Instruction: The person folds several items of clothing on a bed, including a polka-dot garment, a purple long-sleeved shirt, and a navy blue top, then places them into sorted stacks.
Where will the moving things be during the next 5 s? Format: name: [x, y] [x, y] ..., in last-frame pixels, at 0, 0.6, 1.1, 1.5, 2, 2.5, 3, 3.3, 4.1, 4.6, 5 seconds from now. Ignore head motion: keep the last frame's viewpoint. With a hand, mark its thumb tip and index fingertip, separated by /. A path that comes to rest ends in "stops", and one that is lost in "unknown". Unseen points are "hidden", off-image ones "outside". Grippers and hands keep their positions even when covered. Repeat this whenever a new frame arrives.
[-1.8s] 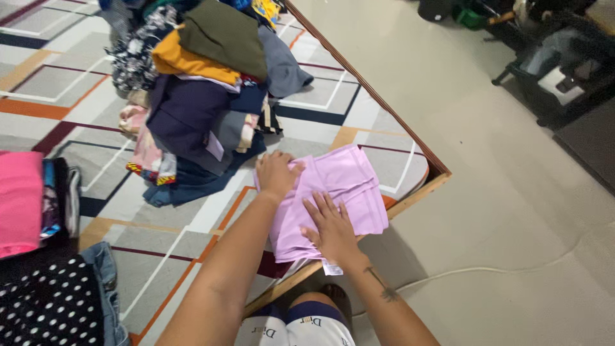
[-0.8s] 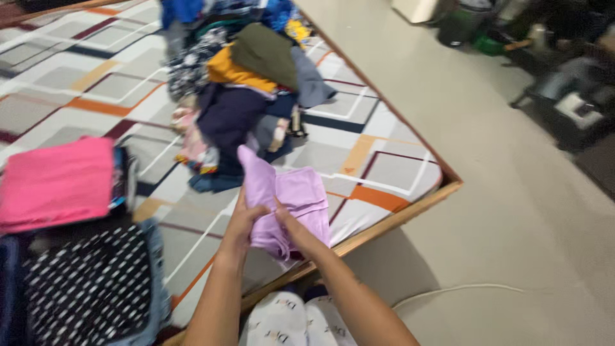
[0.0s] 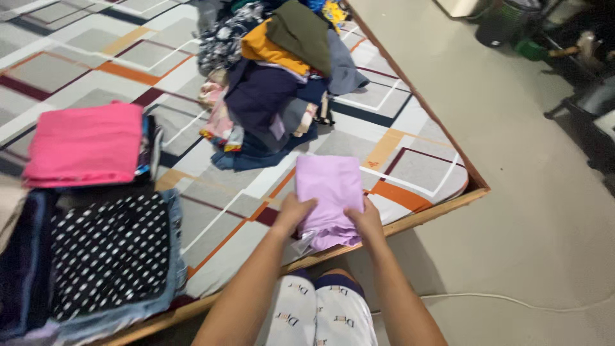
lilac garment: [329, 197] [127, 229] [92, 266] [92, 266] [91, 265] [91, 256] stops
navy top with red lettering patch: [259, 101] [259, 101] [259, 101] [259, 101] [259, 101] [265, 101] [249, 114] [303, 81] [377, 95] [287, 200] [310, 163]
left hand: [315, 201]/[310, 197] [88, 253]/[87, 212] [56, 291]/[35, 267] [99, 259]/[83, 233] [132, 255]/[112, 219] [209, 164]/[191, 133] [216, 82]/[202, 30] [260, 140]/[268, 116] [221, 198]/[226, 176] [284, 231]/[287, 213] [214, 163]/[213, 151]
right hand: [345, 211]/[349, 197] [154, 242]/[155, 213] [114, 268]/[115, 225] [97, 262]/[103, 226] [178, 224]/[176, 193] [257, 130]/[262, 116] [224, 18]/[228, 15] unknown

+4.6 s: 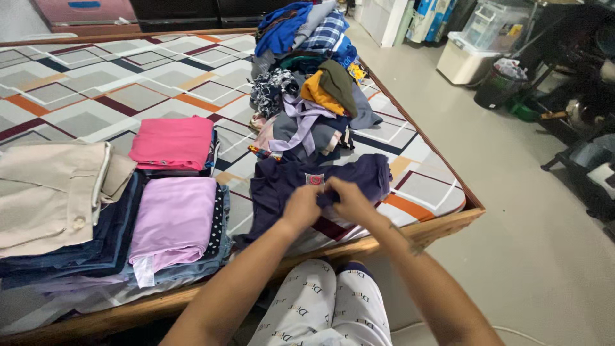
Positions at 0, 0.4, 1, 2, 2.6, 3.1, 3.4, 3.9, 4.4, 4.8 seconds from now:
navy top with red lettering patch: [317, 190] [340, 157] [401, 151] [309, 136] [308, 161] [350, 135] [359, 124] [343, 186] [336, 206] [333, 201]
left hand: [317, 206]/[320, 193] [286, 136]/[284, 131] [232, 131]/[235, 127] [312, 199]/[308, 184] [256, 142]/[256, 142] [238, 82]/[238, 77] [246, 34]/[244, 29] [264, 199]/[265, 194] [277, 182]/[274, 177] [286, 170]/[282, 166]
right hand: [332, 203]/[327, 189] [434, 135]/[429, 128] outside [335, 188]/[331, 176] [400, 160]/[396, 159] [469, 83]/[476, 69] [506, 43]/[508, 37] [478, 210]/[460, 195] [423, 179]/[416, 172] [343, 172]/[342, 163]

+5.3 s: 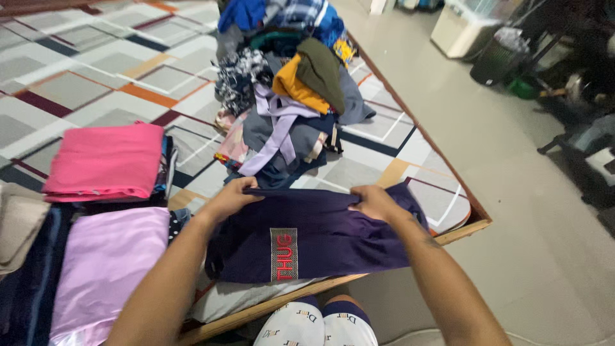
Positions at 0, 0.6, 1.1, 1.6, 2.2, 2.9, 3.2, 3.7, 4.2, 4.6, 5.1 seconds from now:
navy top with red lettering patch: [317, 234] [327, 215] [314, 212] [307, 251] [280, 174] [259, 271] [258, 286] [257, 200] [251, 263] [260, 271] [267, 254]
left hand: [266, 201]/[259, 197] [272, 197]/[270, 195] [231, 113]/[245, 107] [202, 114]/[211, 103] [206, 77]/[212, 68] [221, 336]/[227, 312] outside/[220, 345] [188, 173]/[185, 155] [189, 305]/[190, 291] [213, 294]/[223, 281] [235, 269]/[226, 252]
right hand: [350, 214]/[349, 200] [344, 152]/[324, 144] [432, 122]/[421, 109] [421, 142]/[414, 123] [384, 82]/[376, 73] [339, 309]/[334, 296] outside/[343, 340] [346, 164]/[349, 149] [341, 280]/[338, 262] [321, 272]/[320, 252] [307, 272]/[314, 238]

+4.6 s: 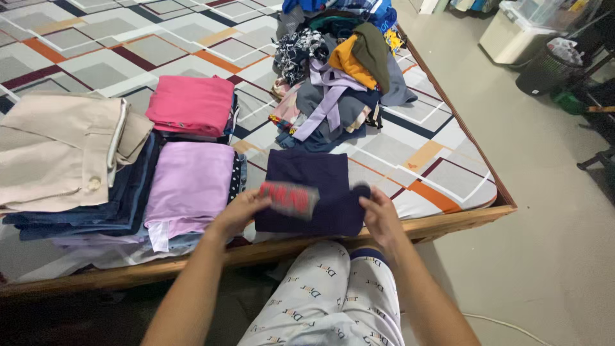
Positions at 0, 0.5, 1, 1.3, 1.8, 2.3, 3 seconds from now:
navy top with red lettering patch: [308, 194] [311, 189] [308, 188] [311, 191] [308, 195] [305, 194] [180, 179]
left hand: [269, 205]/[276, 199] [283, 198]/[277, 184] [272, 229]/[279, 206] [270, 199]/[271, 190] [282, 184]/[275, 182] [294, 186]/[290, 186] [192, 213]/[186, 210]
right hand: [359, 200]/[360, 188] [344, 207]/[353, 180] [343, 233]/[340, 215] [360, 201]/[357, 197] [340, 187]/[349, 175] [331, 185]/[345, 185] [195, 190]/[202, 164]

